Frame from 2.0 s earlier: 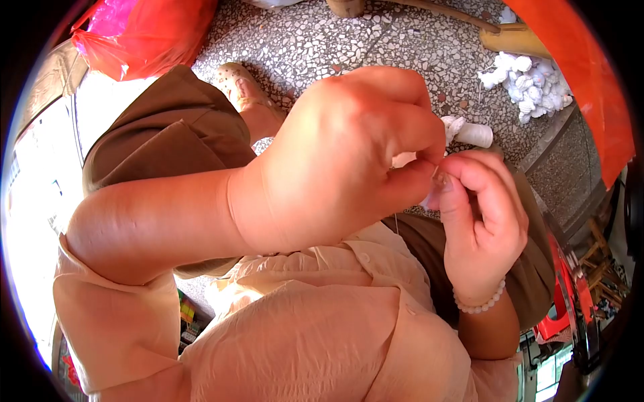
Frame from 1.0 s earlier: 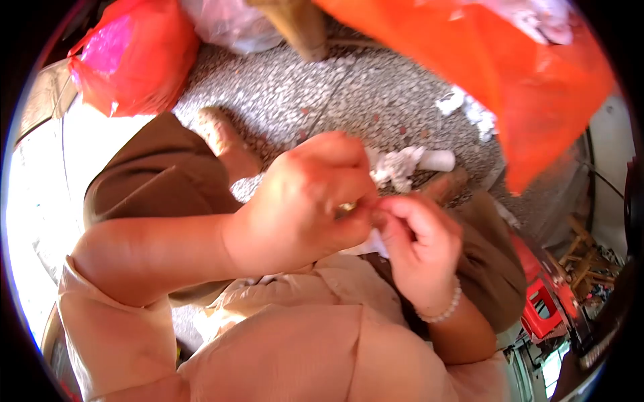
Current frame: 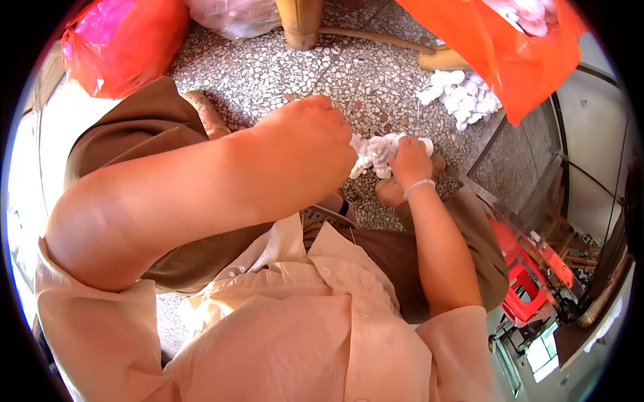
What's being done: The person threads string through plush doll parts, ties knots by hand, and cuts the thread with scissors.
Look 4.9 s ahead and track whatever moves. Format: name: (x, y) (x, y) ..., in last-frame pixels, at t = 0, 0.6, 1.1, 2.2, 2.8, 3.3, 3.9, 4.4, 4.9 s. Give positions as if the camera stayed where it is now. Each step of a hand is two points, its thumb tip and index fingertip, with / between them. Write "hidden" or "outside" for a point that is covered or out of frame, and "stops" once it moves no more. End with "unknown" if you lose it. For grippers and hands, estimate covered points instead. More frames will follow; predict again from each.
bunch of white and lavender plush dolls: (378, 154) (361, 155) (409, 120) (511, 179) (545, 218) (567, 252) (468, 149) (454, 151) (406, 132)
small lavender plush piece: (426, 147) (401, 133) hidden hidden hidden hidden hidden hidden hidden
length of white string: hidden hidden hidden (440, 166) (538, 332) (515, 220) (409, 137) (386, 139) (363, 141)
left hand: (312, 174)/(316, 165) (321, 152)/(349, 119) (423, 96)/(426, 123) (391, 163)/(425, 118) (444, 203)/(471, 188) (455, 255)/(444, 246) (437, 151)/(438, 116) (430, 188)/(423, 159) (349, 141)/(346, 138)
right hand: (388, 158)/(398, 145) (394, 142)/(388, 131) (477, 125)/(465, 99) (536, 160)/(527, 164) unknown

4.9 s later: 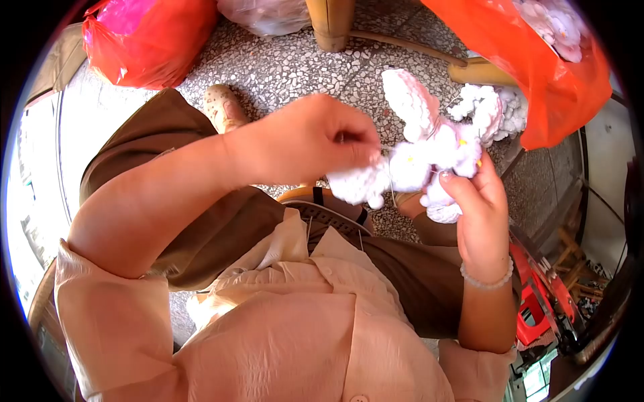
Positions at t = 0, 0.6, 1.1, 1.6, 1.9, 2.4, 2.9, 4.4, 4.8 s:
bunch of white and lavender plush dolls: (433, 153) (457, 137) (452, 139) (421, 150) (438, 165) (478, 136) (494, 293) (391, 264) (400, 272)
small lavender plush doll: hidden hidden hidden (374, 153) (362, 129) (379, 229) (409, 208) (386, 186) (351, 213)
length of white string: (388, 161) (373, 109) (388, 190) (390, 164) (391, 150) (428, 219) (454, 230) hidden (390, 204)
left hand: (374, 160)/(371, 156) (303, 95)/(296, 108) (330, 207)/(322, 207) (377, 181)/(388, 131) (350, 148)/(363, 111) (379, 269)/(395, 228) (377, 189)/(394, 116) (415, 217)/(401, 179) (368, 208)/(393, 191)
right hand: (446, 178)/(443, 136) (480, 160)/(478, 125) (473, 156)/(470, 135) (425, 183)/(435, 141) (467, 181)/(473, 138) (498, 173)/(510, 140) (528, 253)/(514, 239) (386, 202)/(397, 203) (398, 213)/(399, 208)

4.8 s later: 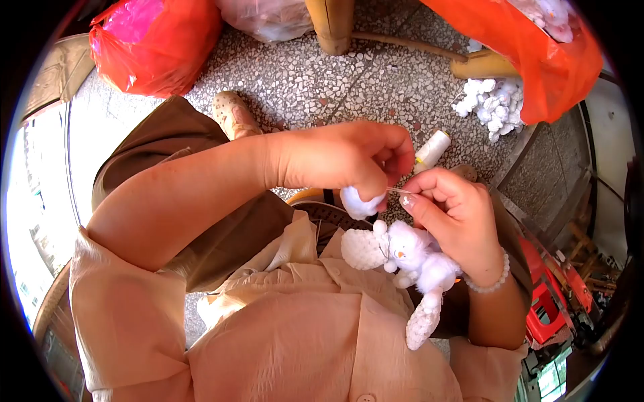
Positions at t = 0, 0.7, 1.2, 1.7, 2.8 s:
bunch of white and lavender plush dolls: (413, 261) (445, 219) (480, 192) (387, 116) (387, 116)
small lavender plush doll: (360, 201) (307, 155) (289, 145) (310, 182) (300, 182)
length of white string: (399, 191) (397, 144) (394, 153) (391, 161) (398, 165)
left hand: (376, 194)/(401, 178) (370, 128)/(368, 135) (349, 119)/(349, 126) (373, 165)/(370, 174) (376, 169)/(360, 187)
right hand: (407, 200)/(407, 195) (446, 189)/(432, 174) (475, 164)/(484, 99) (406, 148)/(401, 165) (426, 160)/(425, 168)

